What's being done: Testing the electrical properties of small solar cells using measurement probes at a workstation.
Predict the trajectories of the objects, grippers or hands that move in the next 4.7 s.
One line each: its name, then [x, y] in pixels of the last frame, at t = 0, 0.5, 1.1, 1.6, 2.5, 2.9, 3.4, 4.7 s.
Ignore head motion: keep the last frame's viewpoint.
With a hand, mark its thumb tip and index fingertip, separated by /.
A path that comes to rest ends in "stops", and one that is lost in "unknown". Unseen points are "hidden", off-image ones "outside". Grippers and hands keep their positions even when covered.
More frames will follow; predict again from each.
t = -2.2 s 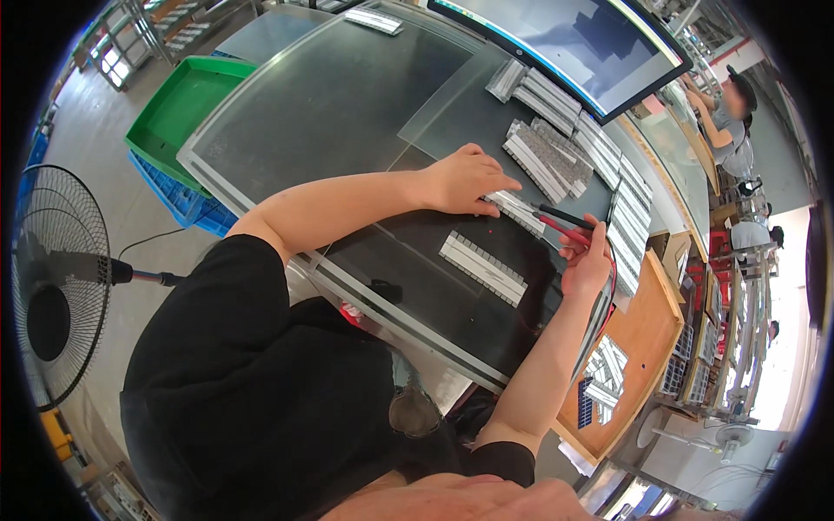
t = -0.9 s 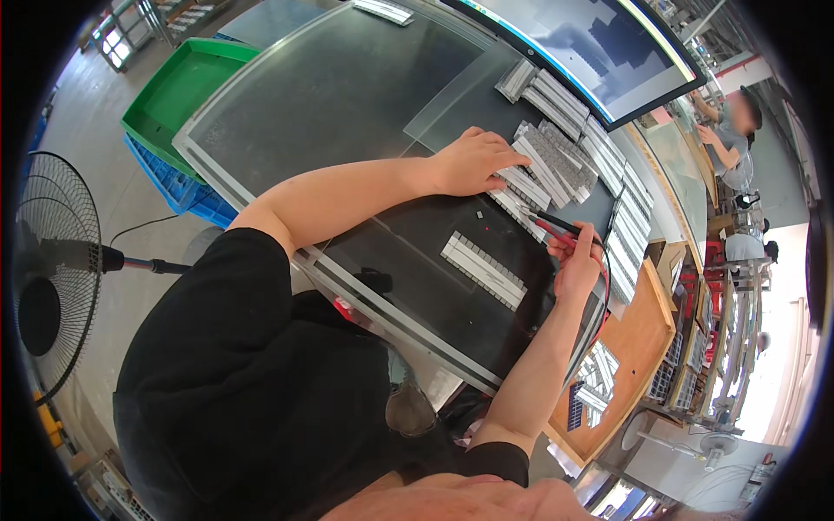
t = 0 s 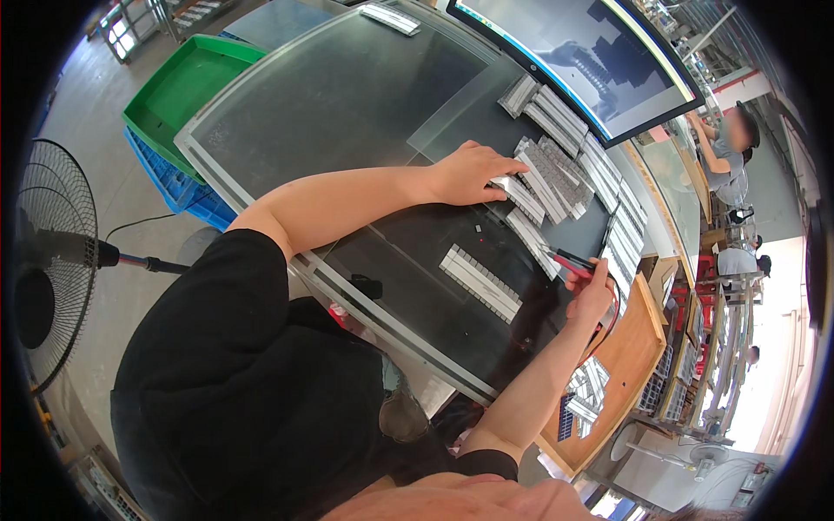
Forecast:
red and black test probes: [575, 264] [549, 237] [555, 233] [545, 229] [527, 226] stops
small solar cell strip: [519, 197] [517, 220] [518, 219] [491, 192] [490, 208] stops
left hand: [501, 197]/[524, 170] [494, 209]/[524, 186] [494, 207]/[520, 187] [465, 187]/[491, 161] [467, 202]/[495, 181] [466, 202]/[494, 180] [466, 203]/[495, 181] [459, 195]/[489, 173]
right hand: [606, 261]/[591, 262] [581, 240]/[569, 232] [582, 240]/[570, 233] [579, 237]/[567, 228] [556, 231]/[546, 224] stops

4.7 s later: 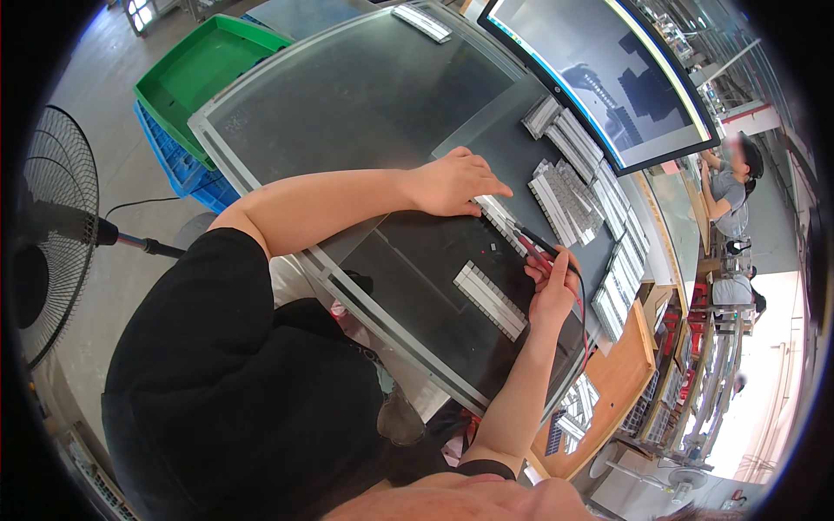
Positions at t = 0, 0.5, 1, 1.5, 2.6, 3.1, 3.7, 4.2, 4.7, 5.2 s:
red and black test probes: [536, 247] [535, 248] [538, 250] [536, 244] [561, 257] [539, 249] [582, 262] [549, 292] [512, 298] [509, 303]
small solar cell strip: [503, 224] [496, 217] [499, 222] [498, 217] [504, 223] [503, 233] [514, 221] [547, 207] [540, 244] [535, 242]
left hand: [477, 212]/[508, 193] [467, 202]/[504, 182] [470, 211]/[508, 188] [471, 207]/[510, 186] [476, 211]/[517, 189] [475, 218]/[518, 203] [494, 208]/[517, 179] [509, 208]/[533, 201] [507, 237]/[527, 234] [507, 234]/[525, 235]
right hand: [566, 255]/[555, 247] [566, 255]/[555, 247] [566, 254]/[554, 247] [566, 254]/[554, 247] [589, 267]/[577, 255] [569, 256]/[555, 247] [601, 276]/[592, 263] [599, 274]/[574, 282] [542, 262]/[537, 257] [539, 262]/[533, 265]

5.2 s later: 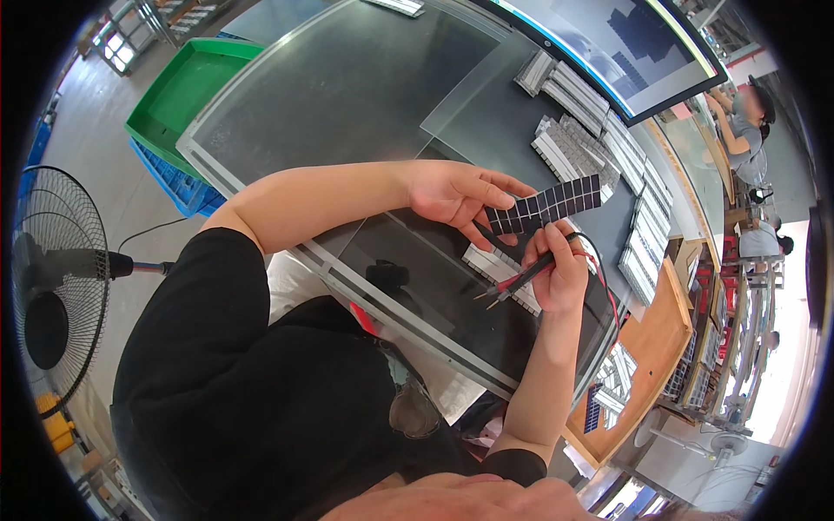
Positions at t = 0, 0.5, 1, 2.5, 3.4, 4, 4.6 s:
red and black test probes: [525, 276] [521, 274] [519, 272] [526, 286] [526, 277] [546, 268] [612, 278]
small solar cell strip: [545, 206] [537, 209] [537, 211] [535, 217] [661, 373] hidden hidden
left hand: [510, 201]/[533, 200] [510, 209]/[531, 208] [514, 218]/[531, 212] [517, 205]/[521, 214] [657, 358]/[656, 348] [654, 319]/[675, 309] [547, 234]/[571, 216]
right hand: [552, 227]/[546, 231] [545, 226]/[539, 232] [539, 227]/[532, 227] [542, 236]/[540, 237] [576, 239]/[564, 222] [614, 227]/[596, 203] [654, 264]/[634, 255]

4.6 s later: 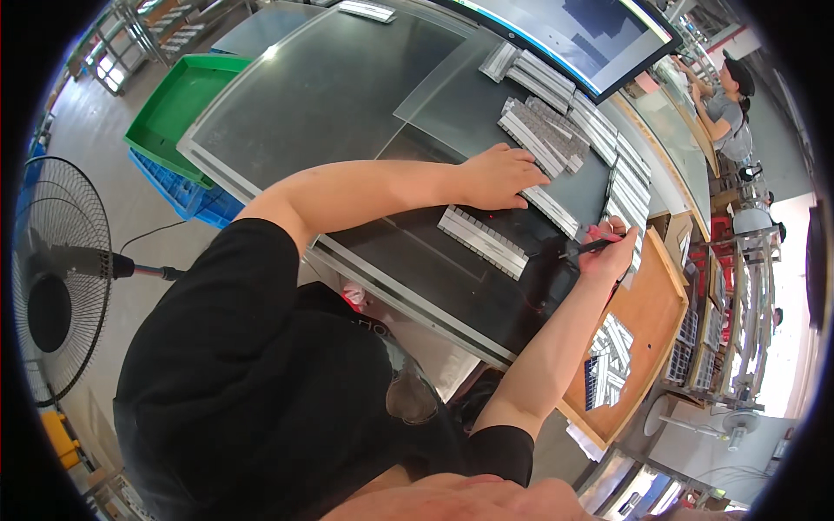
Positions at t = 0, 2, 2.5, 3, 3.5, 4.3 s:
red and black test probes: [594, 246] [589, 213] [579, 199] [572, 202] [572, 201] [554, 196]
small solar cell strip: hidden [532, 149] [532, 149] [536, 153] [526, 173] [517, 184]
left hand: [523, 205]/[544, 186] [359, 267]/[388, 263] [418, 282]/[444, 267] [514, 157]/[531, 144] [497, 176]/[516, 157] [487, 189]/[501, 171]
right hand: [634, 229]/[613, 220] [621, 218]/[600, 205] [611, 204]/[591, 191] [603, 203]/[589, 197] [605, 203]/[587, 196] [586, 191]/[570, 193]

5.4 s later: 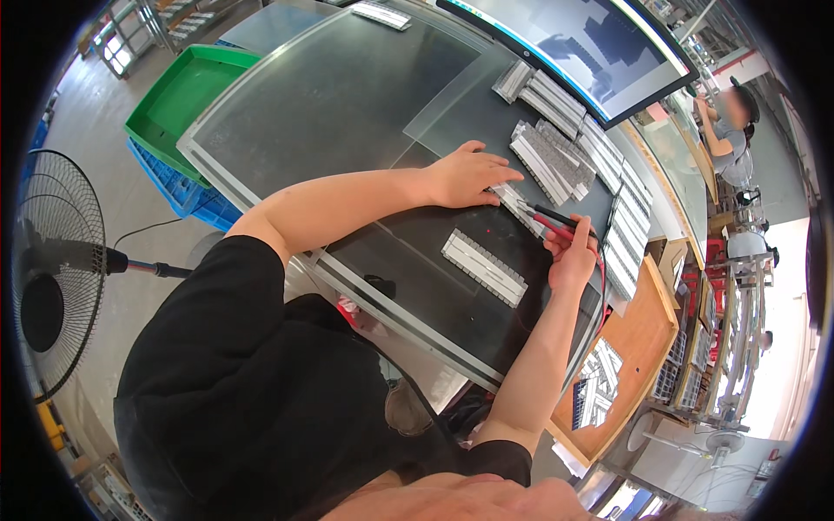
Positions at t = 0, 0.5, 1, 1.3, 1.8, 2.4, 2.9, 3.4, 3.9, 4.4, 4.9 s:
red and black test probes: [555, 223] [554, 222] [552, 222] [553, 222] [588, 229] [574, 226] [567, 224] [566, 223] [568, 224] [571, 228] [550, 210]
small solar cell strip: [519, 208] [511, 201] [511, 201] [513, 205] [522, 184] [529, 157] [532, 165] [532, 171] [526, 201] [551, 227] [670, 360]
left hand: [494, 201]/[518, 176] [487, 145]/[499, 121] [486, 142]/[495, 121] [492, 199]/[516, 169] [507, 183]/[517, 158] [505, 144]/[521, 160] [507, 149]/[525, 166] [508, 162]/[525, 169] [506, 207]/[540, 174] [532, 230]/[575, 194] [655, 357]/[691, 342]

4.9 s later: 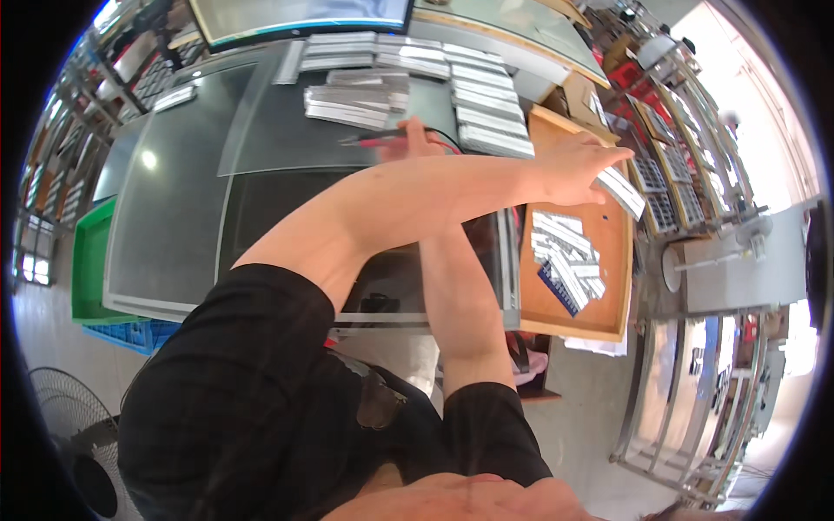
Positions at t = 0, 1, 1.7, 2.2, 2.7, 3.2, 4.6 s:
red and black test probes: [382, 138] [395, 138] [408, 140] [400, 145] [398, 144] [399, 144] hidden
small solar cell strip: [618, 190] [585, 227] stops
small solar cell strip: [345, 119] [357, 118] [339, 156] [341, 159] [342, 159] [342, 159] hidden
left hand: [594, 198]/[622, 157] [336, 119]/[351, 96] [329, 165]/[338, 137] [327, 168]/[338, 139] unknown
right hand: [412, 118]/[398, 128] [423, 119]/[410, 129] [437, 118]/[423, 128] [425, 121]/[416, 130] [426, 122]/[416, 130] [425, 122]/[416, 131] [394, 129]/[402, 115]

